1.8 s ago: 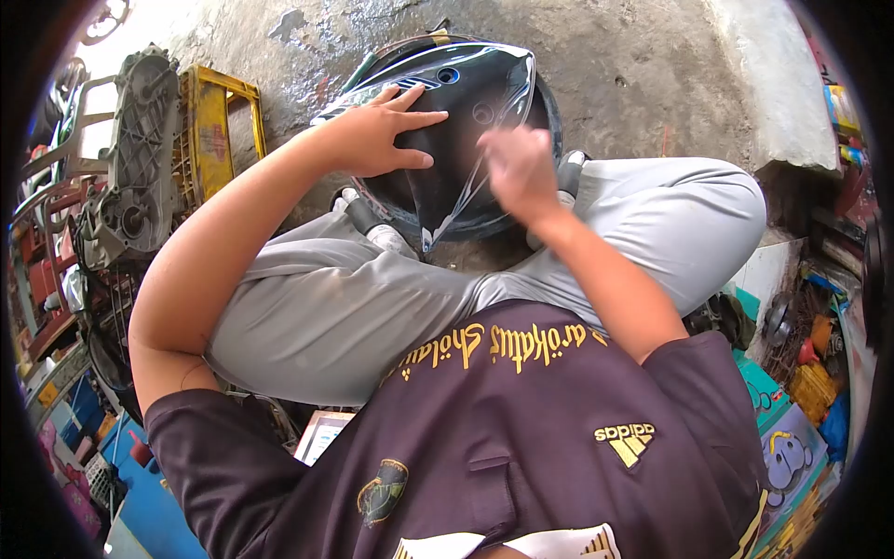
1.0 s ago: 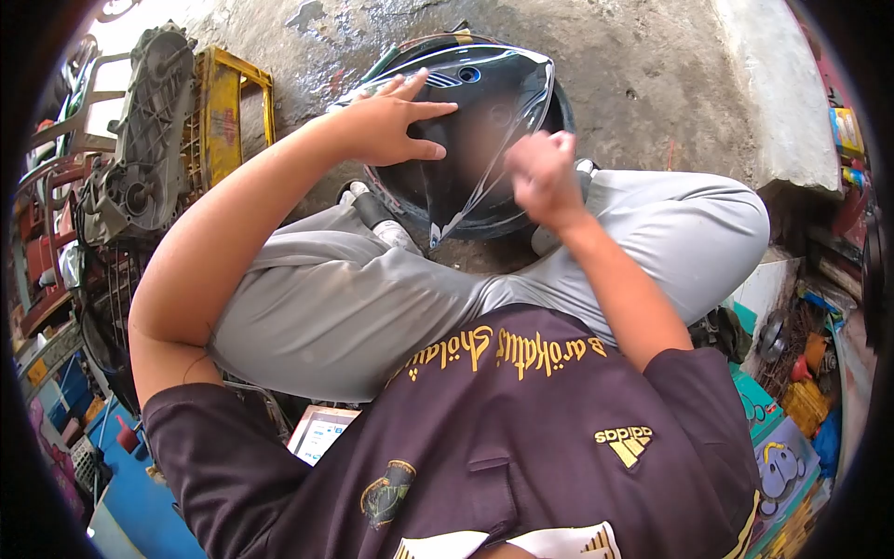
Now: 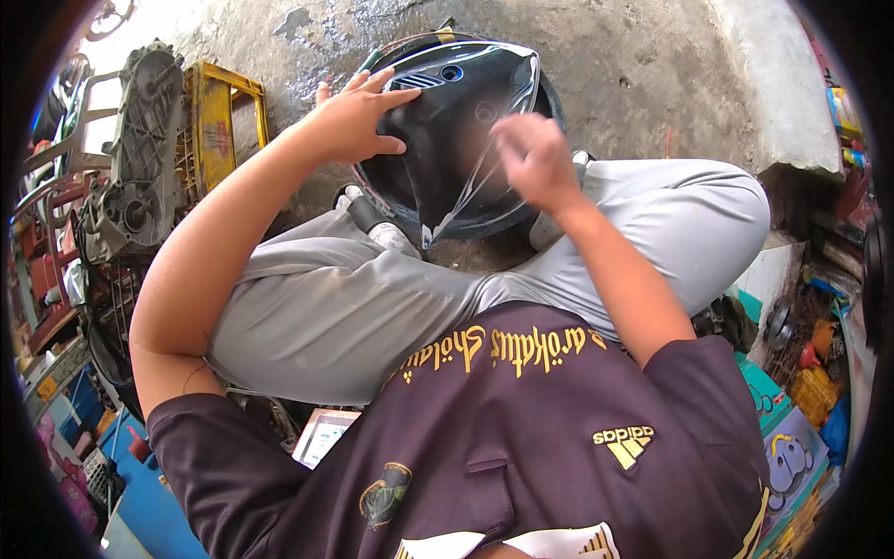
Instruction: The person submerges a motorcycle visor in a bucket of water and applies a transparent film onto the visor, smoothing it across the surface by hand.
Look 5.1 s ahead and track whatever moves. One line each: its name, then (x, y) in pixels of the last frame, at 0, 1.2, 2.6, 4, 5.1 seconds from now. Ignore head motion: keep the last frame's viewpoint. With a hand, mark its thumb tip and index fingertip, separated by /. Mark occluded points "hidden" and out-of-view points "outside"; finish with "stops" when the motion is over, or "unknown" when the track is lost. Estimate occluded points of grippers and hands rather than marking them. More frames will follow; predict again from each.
right hand: (504, 145)/(494, 137) (491, 159)/(484, 158) (511, 139)/(502, 135) (497, 157)/(489, 149) (478, 190)/(468, 185)

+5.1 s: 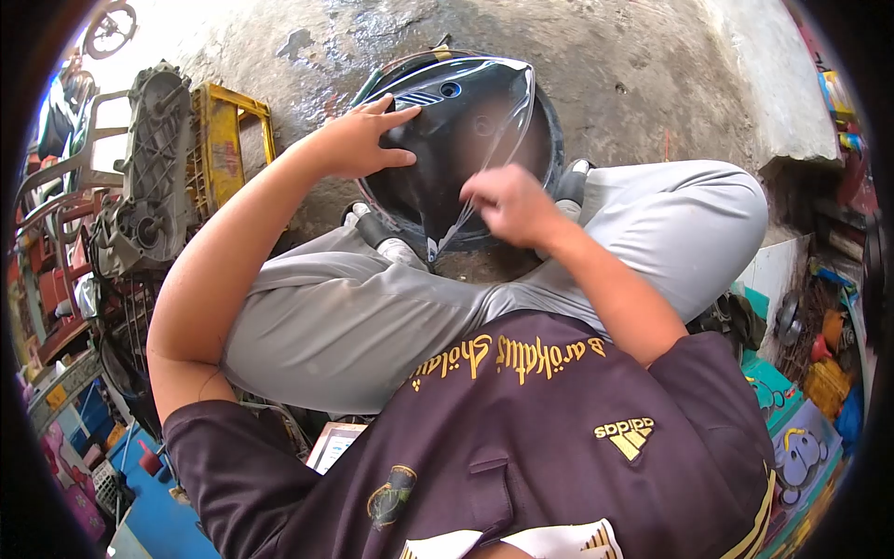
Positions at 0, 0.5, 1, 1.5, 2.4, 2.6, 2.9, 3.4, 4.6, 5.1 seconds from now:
right hand: (480, 202)/(469, 197) (484, 191)/(467, 185) (492, 171)/(480, 164) (503, 148)/(494, 143) (505, 143)/(503, 134) (521, 115)/(520, 107) (482, 195)/(468, 185) (484, 183)/(472, 177) (499, 149)/(495, 141) (496, 162)/(488, 154)

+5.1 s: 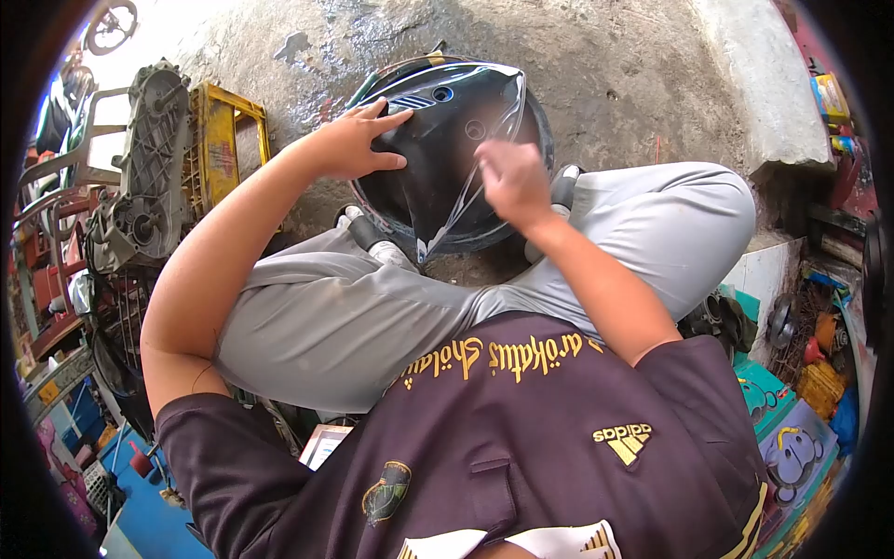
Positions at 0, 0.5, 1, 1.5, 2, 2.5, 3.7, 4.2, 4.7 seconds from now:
right hand: (487, 165)/(479, 157) (480, 175)/(468, 162) (466, 205)/(452, 196) (469, 197)/(453, 185) (472, 190)/(462, 180) (474, 177)/(466, 163) (494, 132)/(484, 114) (505, 129)/(503, 111) (496, 138)/(495, 117)

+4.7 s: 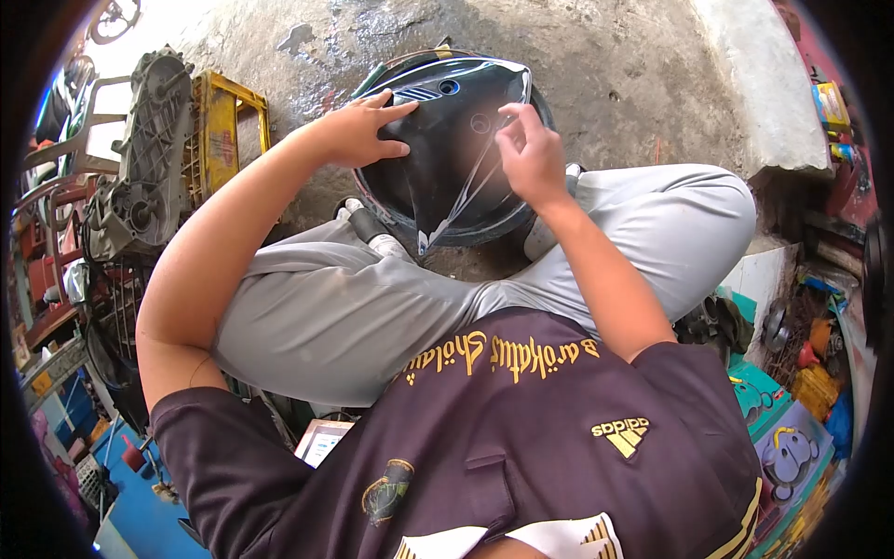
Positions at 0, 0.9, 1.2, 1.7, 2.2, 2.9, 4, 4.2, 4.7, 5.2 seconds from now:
left hand: (403, 152)/(414, 105) (404, 142)/(415, 103) (406, 142)/(417, 101) (403, 143)/(416, 100) (405, 143)/(418, 100) (407, 146)/(418, 103) (396, 150)/(414, 102) (393, 149)/(422, 101) (475, 101)/(452, 50) (434, 112)/(406, 79)
right hand: (502, 132)/(502, 111) (482, 168)/(480, 155) (488, 148)/(494, 136) (479, 169)/(484, 156) (491, 142)/(501, 132) (493, 139)/(500, 133) (489, 145)/(494, 142) (506, 130)/(515, 119) (536, 129)/(543, 119) (495, 172)/(496, 155)

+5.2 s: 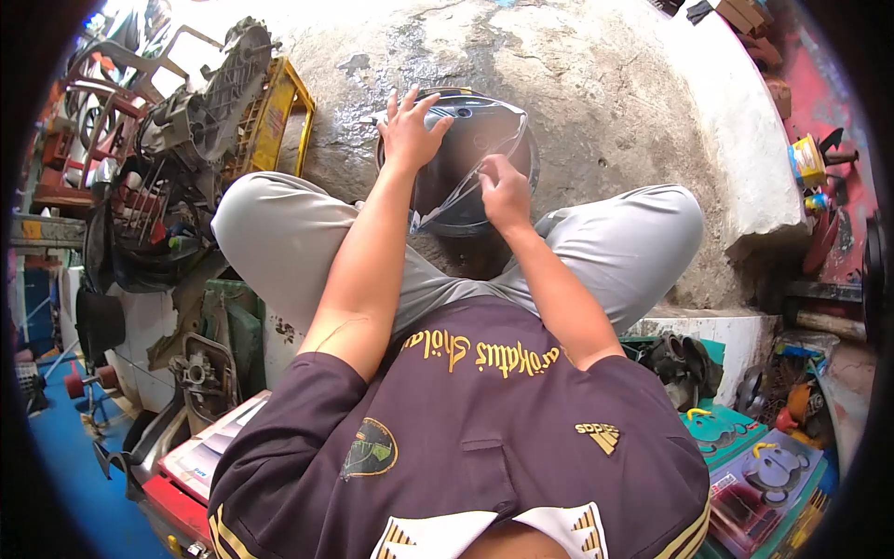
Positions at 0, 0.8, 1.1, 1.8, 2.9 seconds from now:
left hand: (450, 122)/(436, 96) (445, 129)/(433, 115) stops
right hand: (485, 174)/(487, 160) (472, 180)/(465, 153) (473, 175)/(468, 151) (471, 178)/(469, 163) (454, 204)/(438, 192)

